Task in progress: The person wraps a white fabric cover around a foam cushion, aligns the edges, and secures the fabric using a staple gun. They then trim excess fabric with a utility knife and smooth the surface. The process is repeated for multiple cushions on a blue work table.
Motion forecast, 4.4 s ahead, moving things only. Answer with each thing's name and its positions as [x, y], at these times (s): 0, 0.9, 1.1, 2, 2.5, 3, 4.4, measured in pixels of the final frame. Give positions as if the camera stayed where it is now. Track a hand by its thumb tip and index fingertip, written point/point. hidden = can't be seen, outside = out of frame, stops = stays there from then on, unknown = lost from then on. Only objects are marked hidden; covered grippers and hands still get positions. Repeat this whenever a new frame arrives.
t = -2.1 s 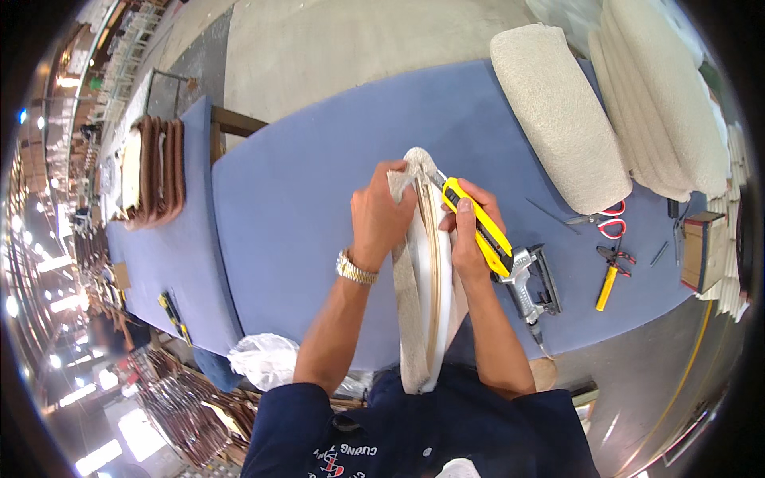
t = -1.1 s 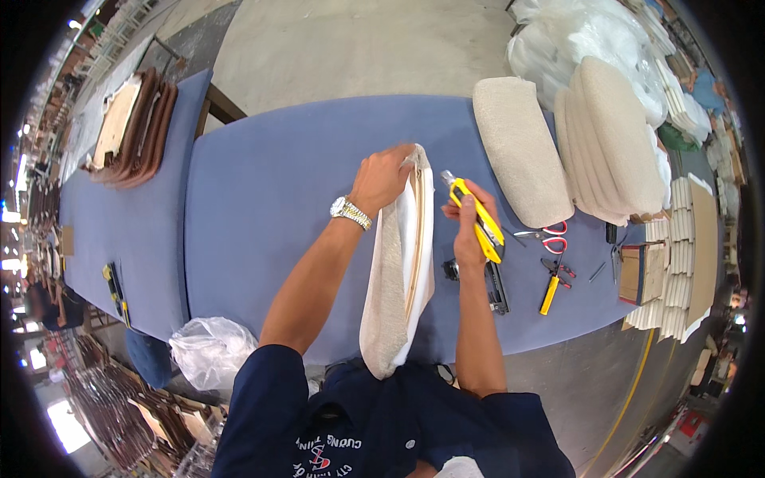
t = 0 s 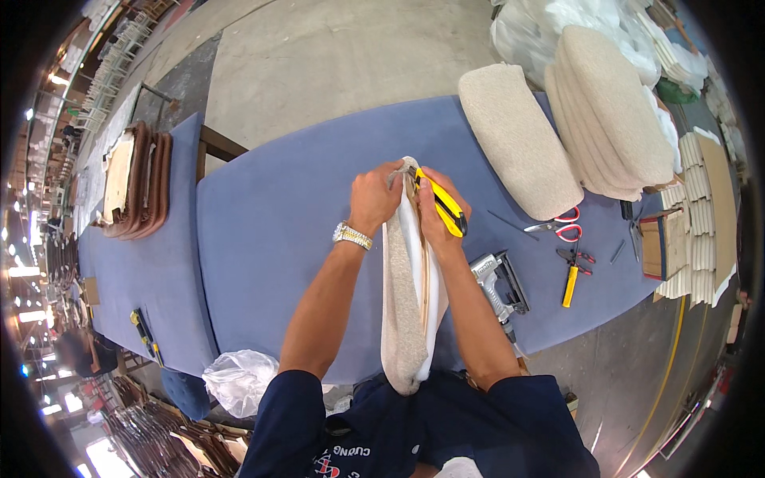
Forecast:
cushion with beige fabric cover: [411, 277] [400, 279] [378, 294] [393, 359] [288, 380] [329, 385] [376, 300]
yellow utility knife: [441, 203] [467, 212] [533, 252] [547, 292] stops
left hand: [401, 176]/[400, 163] [377, 184]/[378, 165] [344, 208]/[346, 183] [395, 427]/[364, 392] [266, 439]/[226, 412] [296, 449]/[268, 426] [362, 337]/[337, 296]
right hand: [424, 182]/[425, 171] [454, 192]/[446, 183] [517, 236]/[510, 248] [436, 292]/[410, 223] [361, 361]/[358, 341] [369, 349]/[359, 353] [418, 249]/[415, 260]

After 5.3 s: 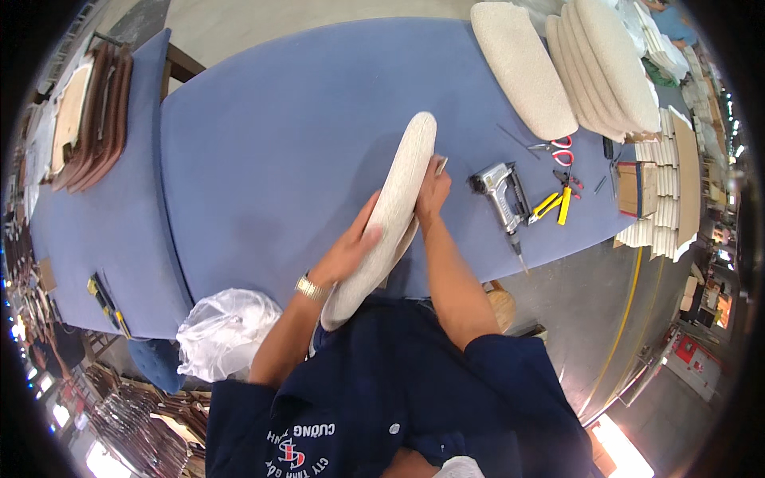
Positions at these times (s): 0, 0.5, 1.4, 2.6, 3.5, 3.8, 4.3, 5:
cushion with beige fabric cover: [390, 221] [400, 217] [378, 212] [339, 259] [449, 292] [445, 287] [442, 278] [442, 270]
left hand: [383, 228]/[374, 192] [380, 301]/[350, 259] [346, 281]/[323, 246] [282, 345]/[286, 337] [456, 235]/[476, 193] [457, 225]/[465, 195] [464, 221]/[476, 199] [460, 217]/[471, 201]
right hand: [435, 155]/[423, 166] [422, 206]/[408, 206] [409, 204]/[404, 207] [409, 173]/[399, 169] [468, 243]/[475, 211] [468, 247]/[476, 226] [480, 235]/[486, 228] [478, 227]/[481, 231]

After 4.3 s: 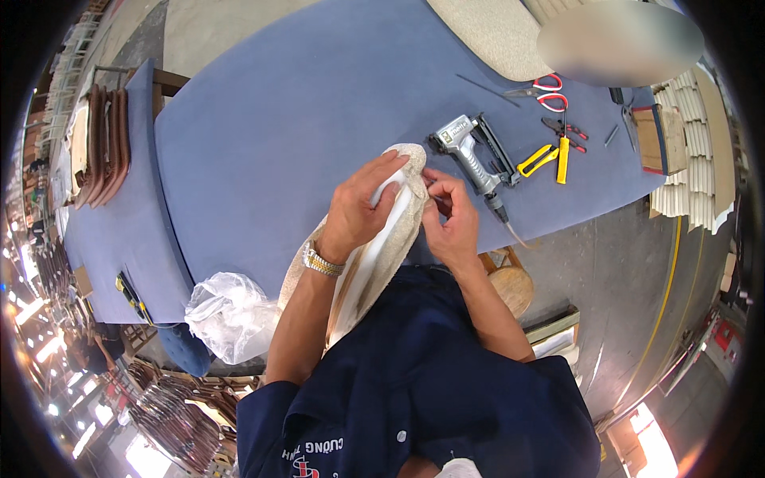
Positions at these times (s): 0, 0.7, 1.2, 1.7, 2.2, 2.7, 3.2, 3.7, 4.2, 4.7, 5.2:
cushion with beige fabric cover: [371, 251] [372, 242] [371, 244] [374, 246] [378, 243] [369, 262] [380, 244] [374, 236] stops
yellow utility knife: [538, 160] [538, 160] [538, 160] [538, 160] [533, 160] [409, 214] [354, 214] [394, 205] stops
left hand: [397, 186]/[404, 158] [394, 182]/[401, 162] [396, 178]/[397, 171] [392, 183]/[398, 165] [400, 193]/[395, 154] [329, 177]/[403, 205] [352, 222]/[358, 208] [378, 235]/[375, 189] stops
right hand: [422, 201]/[429, 192] [424, 192]/[429, 196] [419, 193]/[423, 197] [412, 194]/[416, 192] [532, 153]/[549, 163] [428, 218]/[409, 199] [416, 198]/[425, 184] [418, 189]/[428, 192] stops

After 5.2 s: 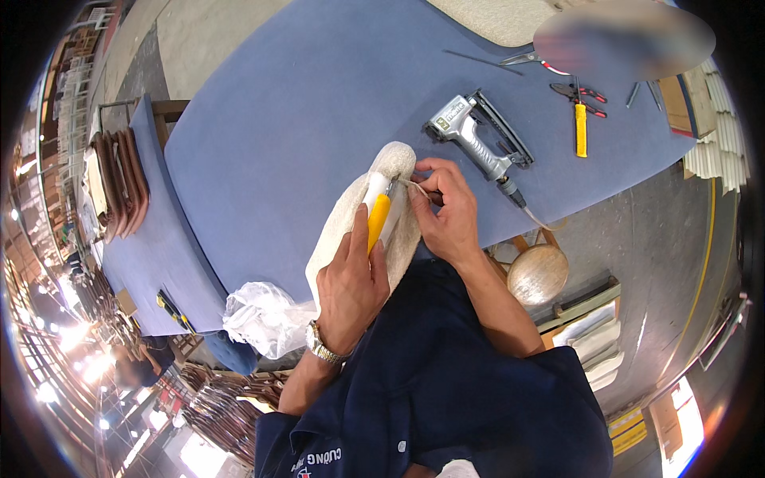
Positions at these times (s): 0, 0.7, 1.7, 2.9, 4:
yellow utility knife: [379, 217] [370, 210] [360, 228] [361, 221] [329, 233]
left hand: [377, 246]/[360, 203] [367, 233]/[364, 195] [379, 241]/[367, 200] [377, 238]/[366, 198] [359, 232]/[338, 199]
right hand: [412, 191]/[422, 191] [421, 191]/[428, 193] [421, 184]/[426, 182] [417, 182]/[424, 182] [413, 179]/[424, 171]

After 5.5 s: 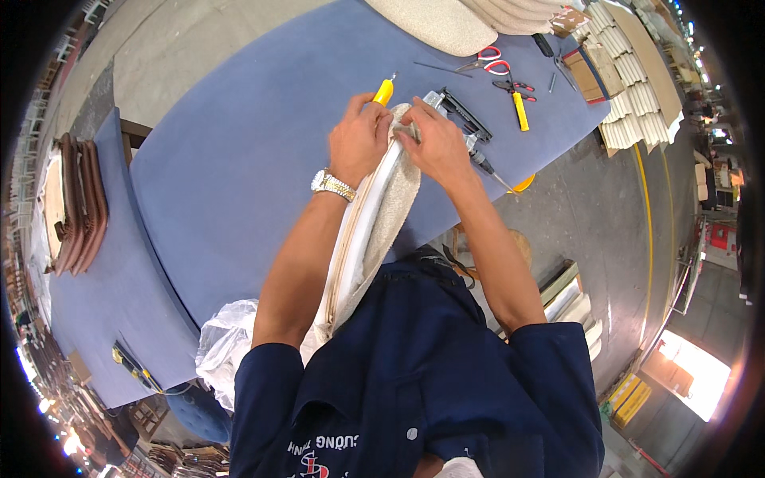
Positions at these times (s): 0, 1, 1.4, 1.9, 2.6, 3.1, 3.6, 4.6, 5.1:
cushion with beige fabric cover: [369, 227] [384, 227] [380, 226] [354, 211] [364, 214] [364, 208] [380, 218] [374, 219] [382, 220]
yellow utility knife: [381, 96] [398, 104] [394, 101] [368, 92] [372, 94] [373, 95] [396, 93] [388, 93] [389, 98]
left hand: [389, 118]/[387, 116] [413, 121]/[402, 115] [408, 116]/[399, 110] [377, 102]/[370, 100] [382, 105]/[375, 101] [381, 113]/[375, 101] [405, 133]/[401, 107] [402, 132]/[395, 101] [409, 134]/[398, 106]
right hand: [406, 130]/[408, 119] [410, 135]/[426, 116] [414, 131]/[422, 114] [391, 119]/[395, 101] [393, 117]/[399, 104] [394, 119]/[394, 104] [415, 111]/[412, 109] [406, 127]/[404, 112] [390, 165]/[396, 160]

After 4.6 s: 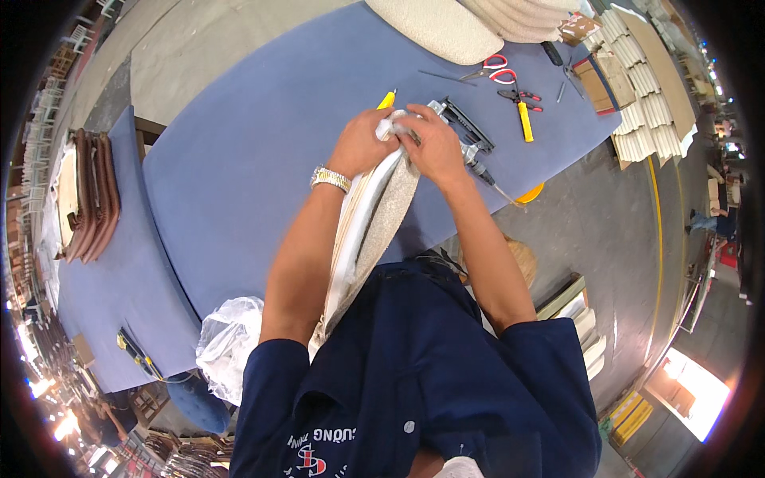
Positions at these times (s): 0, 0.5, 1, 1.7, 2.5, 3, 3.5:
cushion with beige fabric cover: [369, 227] [378, 228] [377, 219] [338, 164] [333, 218] [347, 219] [333, 221]
yellow utility knife: [386, 103] [388, 107] [372, 113] [299, 127] [302, 105] [314, 86] [300, 81]
left hand: [399, 141]/[394, 111] [407, 143]/[397, 116] [382, 149]/[371, 123] [320, 164]/[303, 135] [322, 132]/[301, 114] [336, 109]/[319, 94] [319, 107]/[306, 89]
right hand: [404, 137]/[402, 121] [379, 176]/[385, 171] [482, 138]/[470, 132] [589, 27]/[609, 28] [315, 128]/[326, 109] [337, 101]/[332, 90] [325, 101]/[320, 91]

